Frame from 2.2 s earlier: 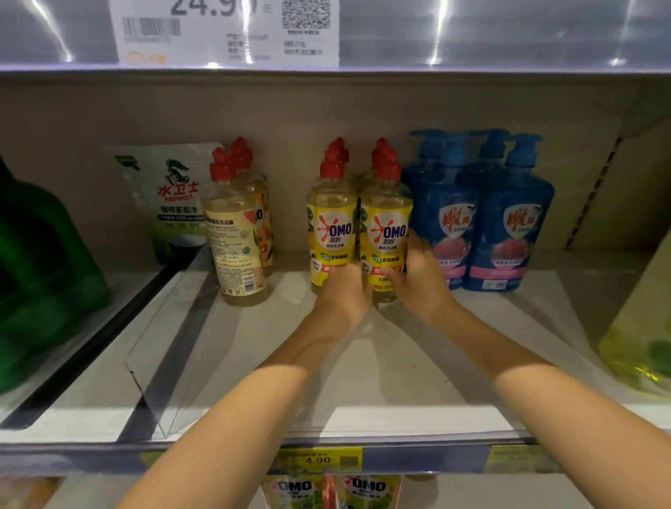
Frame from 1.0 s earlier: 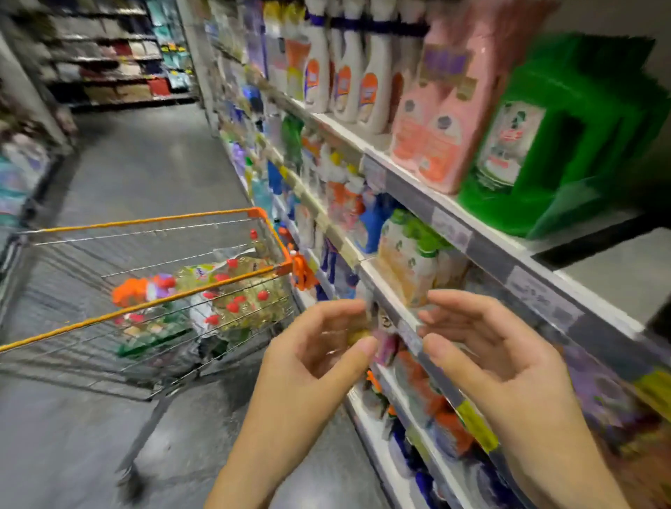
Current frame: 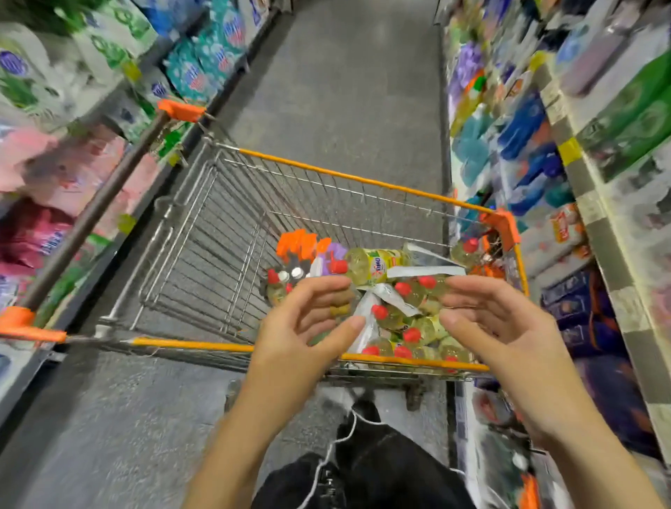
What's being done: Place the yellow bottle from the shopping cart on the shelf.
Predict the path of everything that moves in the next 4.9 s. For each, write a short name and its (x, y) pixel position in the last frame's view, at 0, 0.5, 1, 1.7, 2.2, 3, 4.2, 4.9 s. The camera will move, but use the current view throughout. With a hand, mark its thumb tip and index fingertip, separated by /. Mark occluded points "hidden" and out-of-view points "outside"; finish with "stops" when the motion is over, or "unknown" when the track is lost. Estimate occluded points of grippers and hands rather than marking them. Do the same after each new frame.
yellow-label OMO dish soap bottle: (391, 317) (391, 317) (386, 319) (387, 259) (376, 188) (521, 284) hidden hidden
left hand: (365, 328)/(354, 289) (365, 272)/(358, 255) (355, 286)/(354, 271) (377, 298)/(364, 257) (363, 175)/(385, 202) (510, 253)/(525, 280) unknown
right hand: (447, 320)/(446, 285) (378, 312)/(376, 295) (384, 314)/(383, 302) (392, 251)/(399, 245) (419, 148)/(393, 148) (542, 292)/(563, 249) unknown

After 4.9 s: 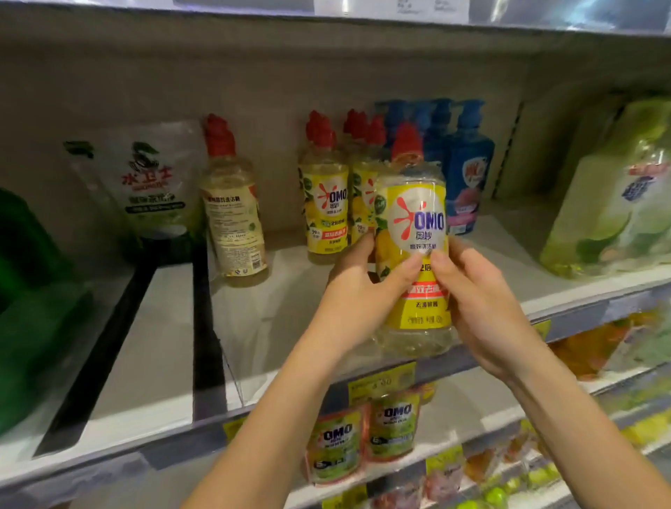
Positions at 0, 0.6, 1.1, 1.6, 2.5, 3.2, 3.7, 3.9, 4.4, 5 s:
yellow-label OMO dish soap bottle: (412, 250) (439, 246) (408, 216) (387, 207) (394, 211) stops
left hand: (419, 258)/(404, 231) (442, 282)/(401, 225) (411, 246)/(383, 209) (389, 231)/(365, 212) (391, 414)/(349, 373) unknown
right hand: (432, 257)/(414, 237) (450, 266)/(443, 232) (414, 239)/(408, 206) (393, 223)/(391, 198) (432, 382)/(397, 333) unknown

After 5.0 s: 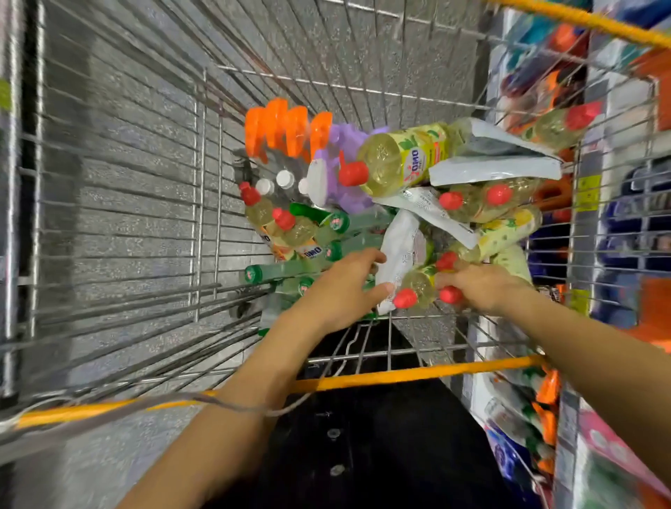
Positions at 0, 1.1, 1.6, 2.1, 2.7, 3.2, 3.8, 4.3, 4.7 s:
orange-label OMO dish soap bottle: (493, 294) (452, 234) outside (630, 210) hidden hidden hidden hidden hidden
left hand: (395, 283)/(387, 256) (525, 322)/(475, 216) (592, 215)/(550, 156) (665, 260)/(563, 151) unknown

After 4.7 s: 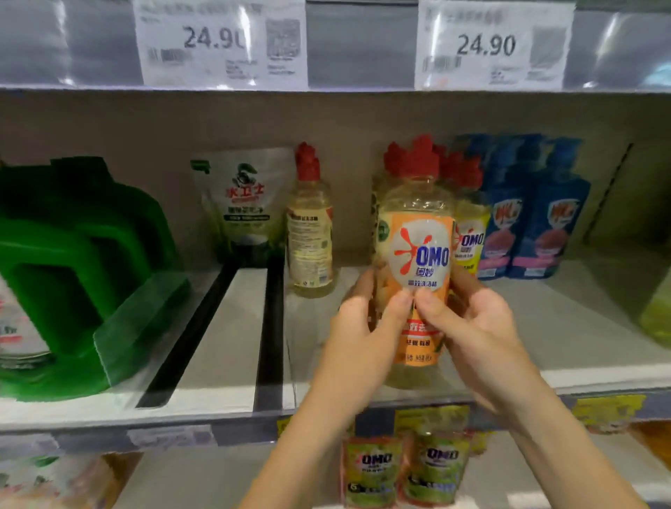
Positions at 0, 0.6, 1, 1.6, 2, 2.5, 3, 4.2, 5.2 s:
orange-label OMO dish soap bottle: (415, 271) (426, 267) (431, 261) (431, 261) (431, 261) (431, 261) (431, 261) (431, 261) (357, 257)
orange-label OMO dish soap bottle: (310, 228) (310, 228) (310, 228) (311, 219) (317, 227) (315, 227) (317, 229) (320, 214) (320, 214)
left hand: (410, 289)/(403, 264) (436, 291)/(405, 265) (380, 278)/(377, 272) (322, 270)/(304, 268) (332, 263)/(304, 258) (330, 254)/(306, 241) (339, 260)/(316, 250) (393, 283)/(392, 269) (366, 297)/(323, 259)
right hand: (418, 299)/(413, 264) (428, 301)/(422, 259) (431, 286)/(466, 248) (293, 262)/(315, 239) (307, 266)/(331, 252) (336, 252)/(318, 255) (324, 255)/(324, 254) (368, 334)/(349, 308) (358, 305)/(360, 271)

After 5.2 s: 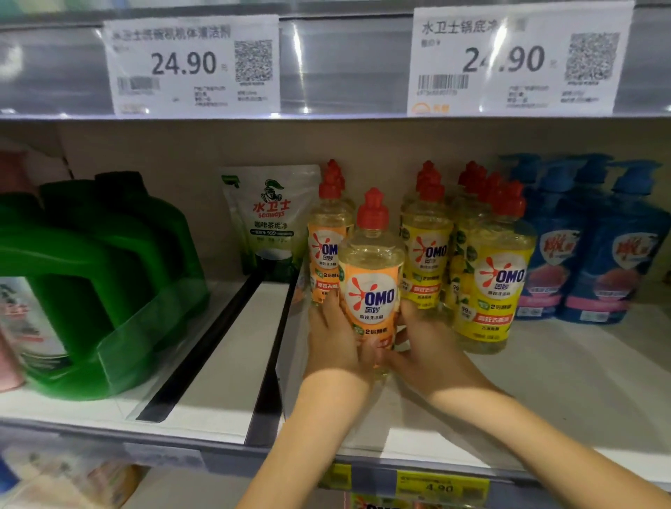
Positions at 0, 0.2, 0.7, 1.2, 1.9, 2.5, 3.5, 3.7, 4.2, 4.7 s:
orange-label OMO dish soap bottle: (370, 285) (349, 270) (332, 260) stops
left hand: (378, 330)/(336, 283) (331, 292)/(328, 295) unknown
right hand: (368, 339)/(375, 300) (354, 329)/(359, 294) (339, 299)/(348, 289) (363, 321)/(357, 299) outside unknown

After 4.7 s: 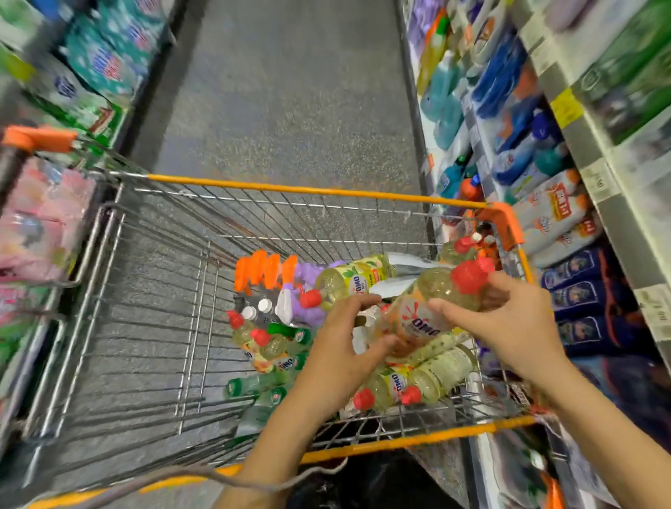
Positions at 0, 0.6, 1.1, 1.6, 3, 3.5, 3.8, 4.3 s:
orange-label OMO dish soap bottle: (428, 307) (409, 359) outside hidden hidden hidden hidden hidden
left hand: (396, 335)/(387, 299) (413, 328)/(402, 299) (409, 429)/(426, 388) unknown
right hand: (435, 300)/(448, 294) (417, 358)/(414, 263) (447, 486)/(464, 359) unknown

